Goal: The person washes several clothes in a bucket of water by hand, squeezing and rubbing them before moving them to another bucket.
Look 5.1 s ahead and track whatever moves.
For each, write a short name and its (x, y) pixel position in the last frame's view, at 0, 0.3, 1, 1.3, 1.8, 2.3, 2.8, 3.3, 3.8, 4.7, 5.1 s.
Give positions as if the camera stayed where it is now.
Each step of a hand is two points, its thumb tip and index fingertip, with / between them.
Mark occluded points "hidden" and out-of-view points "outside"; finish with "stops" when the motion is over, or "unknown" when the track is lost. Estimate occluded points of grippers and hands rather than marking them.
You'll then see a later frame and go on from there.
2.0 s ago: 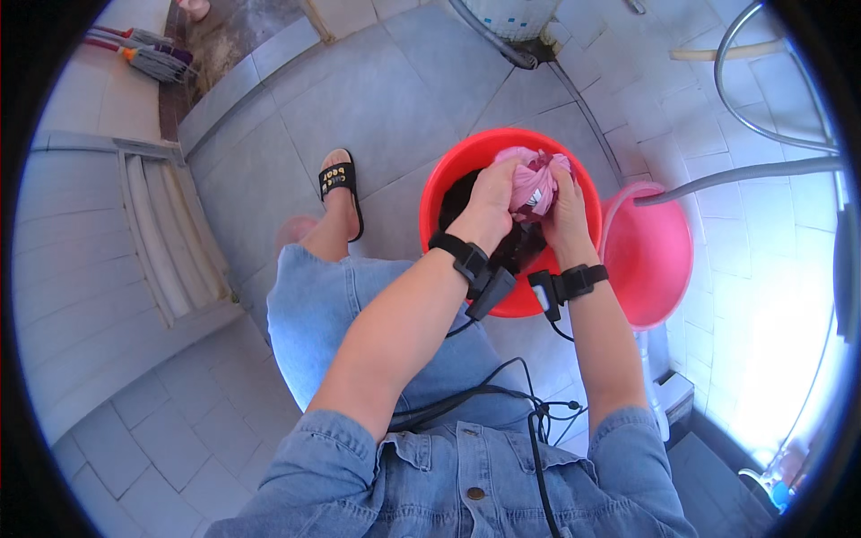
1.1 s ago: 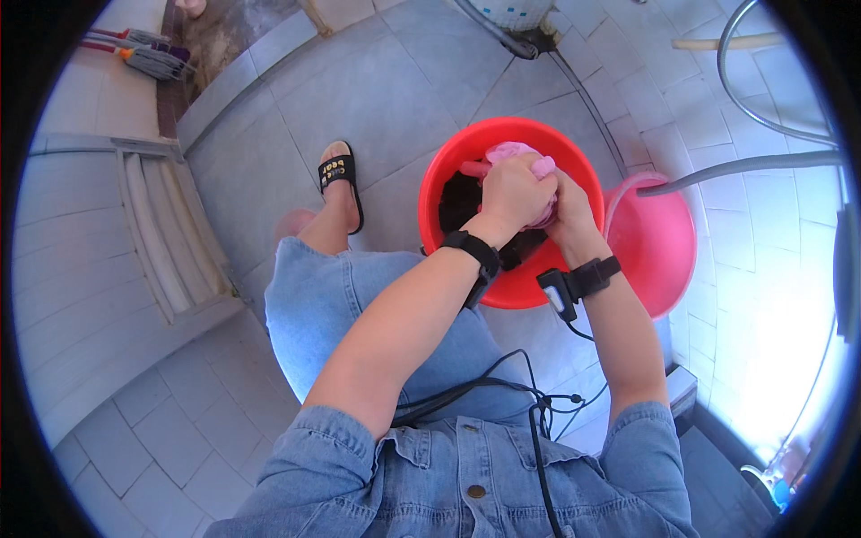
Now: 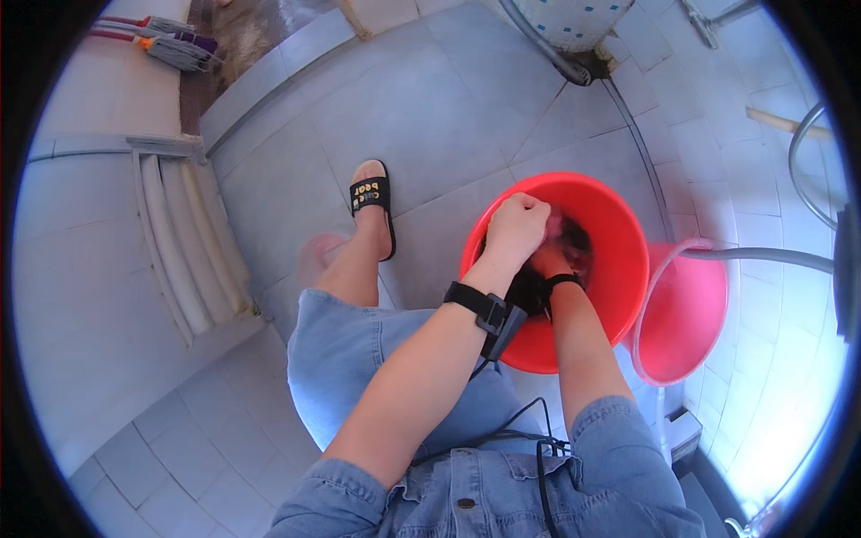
pink garment: (553, 226) (545, 259) (567, 258) (609, 252) (594, 247) (580, 249) (591, 256) (597, 252) (582, 245) (603, 235) (600, 239)
left hand: (543, 207)/(544, 214) (544, 204)/(543, 210) (556, 213)/(548, 215) (599, 219)/(604, 242) (586, 221)/(601, 217) (568, 200)/(587, 205) (609, 246)/(596, 219) (601, 255)/(610, 225) (542, 214)/(538, 210) (574, 192)/(584, 217) (578, 196)/(598, 209)
right hand: (525, 250)/(528, 237) (546, 244)/(550, 231) (589, 275)/(595, 261) (615, 309)/(631, 266) (632, 243)/(605, 224) (589, 251)/(603, 239) (610, 234)/(592, 232) (647, 236)/(617, 220) (614, 229)/(609, 218) (604, 253)/(614, 220) (605, 242)/(600, 223)

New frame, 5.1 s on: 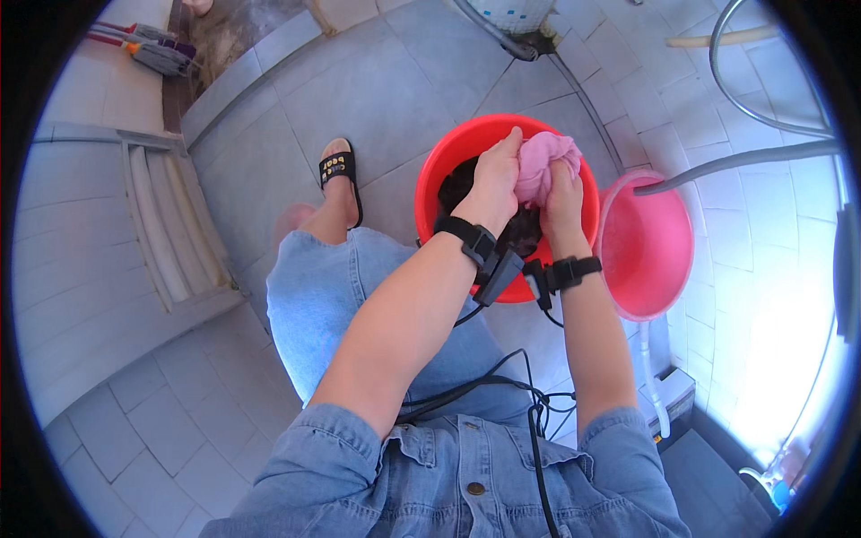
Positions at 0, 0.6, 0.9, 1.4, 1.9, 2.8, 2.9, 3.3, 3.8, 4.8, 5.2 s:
pink garment: (541, 164) (537, 166) (542, 165) (495, 176) (546, 176) (538, 169) (536, 171) (545, 182) (508, 178) (506, 186) (488, 188)
left hand: (514, 129)/(535, 139) (515, 140)/(522, 143) (535, 152)/(533, 157) (523, 180)/(537, 175) (514, 152)/(512, 159) (518, 125)/(534, 135) (516, 135)/(521, 134) (546, 161)/(531, 161) (478, 128)/(473, 132) (480, 152)/(480, 150) (468, 135)/(470, 135)
right hand: (544, 164)/(540, 152) (545, 159)/(539, 148) (564, 152)/(547, 149) (539, 192)/(549, 157) (553, 187)/(567, 144) (563, 167)/(546, 149) (561, 161)/(547, 146) (555, 162)/(534, 156) (546, 203)/(542, 174) (545, 191)/(546, 172) (468, 211)/(472, 192)

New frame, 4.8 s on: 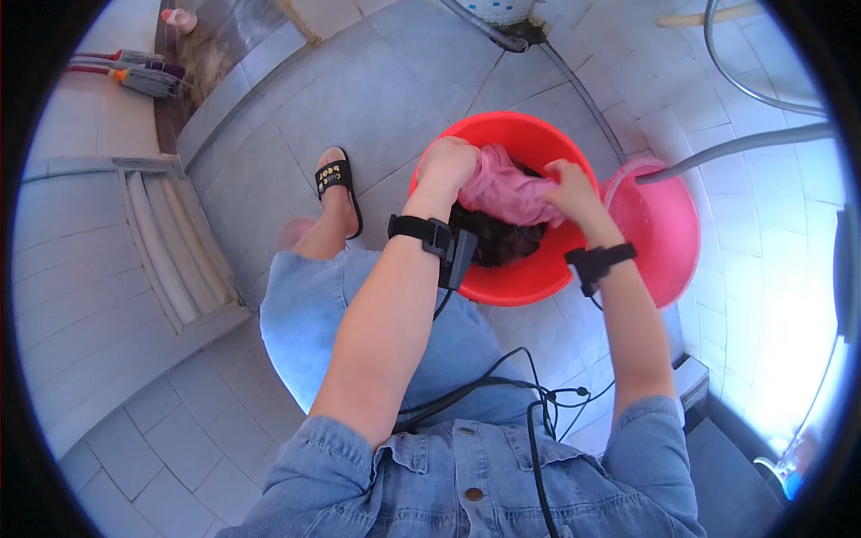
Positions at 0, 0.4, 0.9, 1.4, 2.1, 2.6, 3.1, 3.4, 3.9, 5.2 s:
pink garment: (506, 187) (490, 190) (496, 191) (505, 200) (533, 168) (539, 192) (538, 177) (537, 180) (535, 177) (540, 166)
left hand: (477, 155)/(477, 153) (463, 139)/(465, 138) (477, 133)/(481, 138) (477, 135)/(483, 140) (502, 138)/(513, 157) (520, 150)/(526, 154) (512, 147)/(534, 166) (518, 146)/(529, 150) (519, 149)/(524, 155) (502, 178)/(518, 178)
right hand: (546, 189)/(546, 170) (472, 214)/(476, 194) (504, 184)/(507, 181) (488, 212)/(486, 205) (546, 194)/(543, 162) (560, 170)/(545, 161) (540, 180)/(550, 158) (545, 161)/(538, 152) (547, 147)/(534, 145) (580, 172)/(567, 151)

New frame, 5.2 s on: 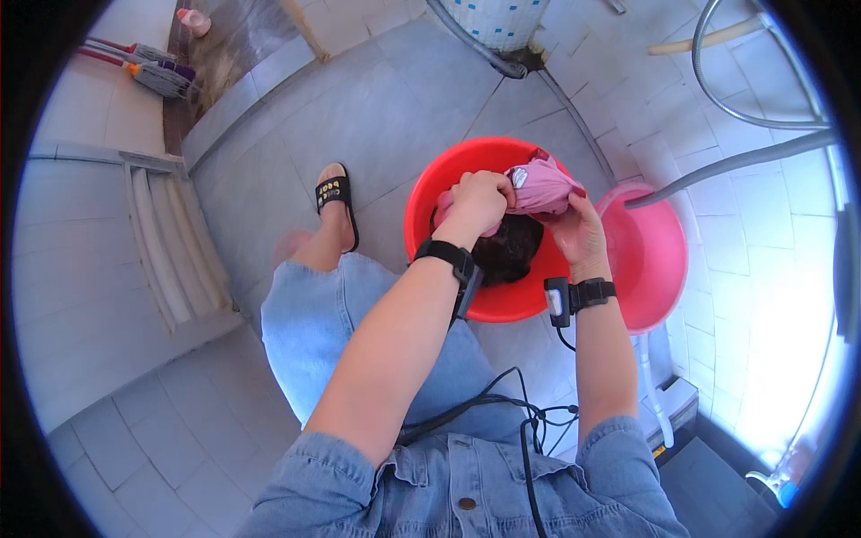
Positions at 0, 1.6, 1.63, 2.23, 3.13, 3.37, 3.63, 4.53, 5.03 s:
pink garment: (530, 188) (507, 201) (507, 202) (502, 207) (524, 190) (521, 191) (516, 200) (517, 210) (507, 205)
left hand: (493, 200)/(508, 200) (537, 188)/(529, 197) (538, 191)/(530, 198) (541, 205)/(562, 177) (506, 153)/(517, 157) (504, 151)/(525, 161) (505, 169)/(507, 170) (526, 205)/(507, 198) (502, 154)/(519, 165)
right hand: (569, 195)/(557, 174) (533, 186)/(514, 186) (533, 187)/(514, 187) (509, 199)/(513, 167) (545, 166)/(536, 156) (512, 206)/(518, 173) (535, 169)/(524, 166) (522, 207)/(532, 169) (507, 234)/(520, 213)

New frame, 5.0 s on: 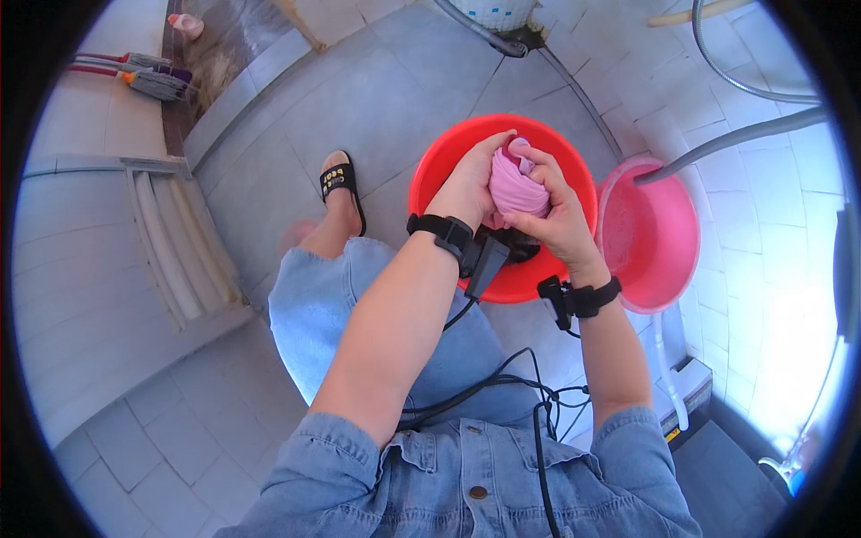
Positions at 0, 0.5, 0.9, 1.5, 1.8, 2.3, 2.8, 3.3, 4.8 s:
pink garment: (518, 184) (535, 175) (536, 181) (517, 177) (503, 198) (507, 191) (528, 189) (532, 193) (528, 184)
left hand: (511, 134)/(528, 145) (509, 121)/(523, 131) (523, 143)/(524, 149) (472, 124)/(458, 139) (477, 142)/(466, 149) (474, 139)/(471, 143) (513, 152)/(519, 174) (528, 176)/(542, 184) (521, 140)/(534, 148)
right hand: (518, 213)/(530, 192) (547, 157)/(546, 141) (555, 146)/(541, 145) (567, 182)/(572, 196) (510, 198)/(521, 178) (485, 218)/(487, 200) (535, 189)/(544, 179) (539, 197)/(532, 173) (523, 175)/(527, 174)

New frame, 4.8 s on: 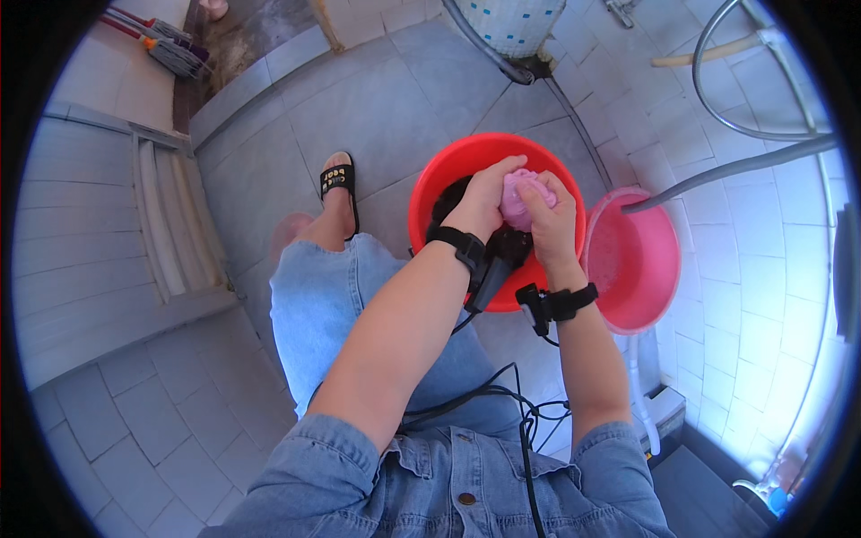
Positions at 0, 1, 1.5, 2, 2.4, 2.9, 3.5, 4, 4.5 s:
pink garment: (523, 196) (529, 205) (541, 223) (542, 188) (536, 193) (526, 194) (516, 195) (515, 206) (529, 194)
left hand: (521, 155)/(531, 165) (530, 167)/(527, 180) (554, 216)/(572, 183) (511, 163)/(502, 170) (514, 158)/(525, 162) (514, 153)/(524, 162) (543, 186)/(536, 180) (536, 205)/(528, 210) (517, 151)/(534, 166)
right hand: (521, 187)/(525, 187) (537, 177)/(522, 175) (521, 216)/(526, 183) (547, 205)/(558, 165) (553, 181)/(545, 168) (528, 191)/(530, 172) (538, 184)/(521, 183) (516, 204)/(522, 174) (530, 228)/(546, 169)

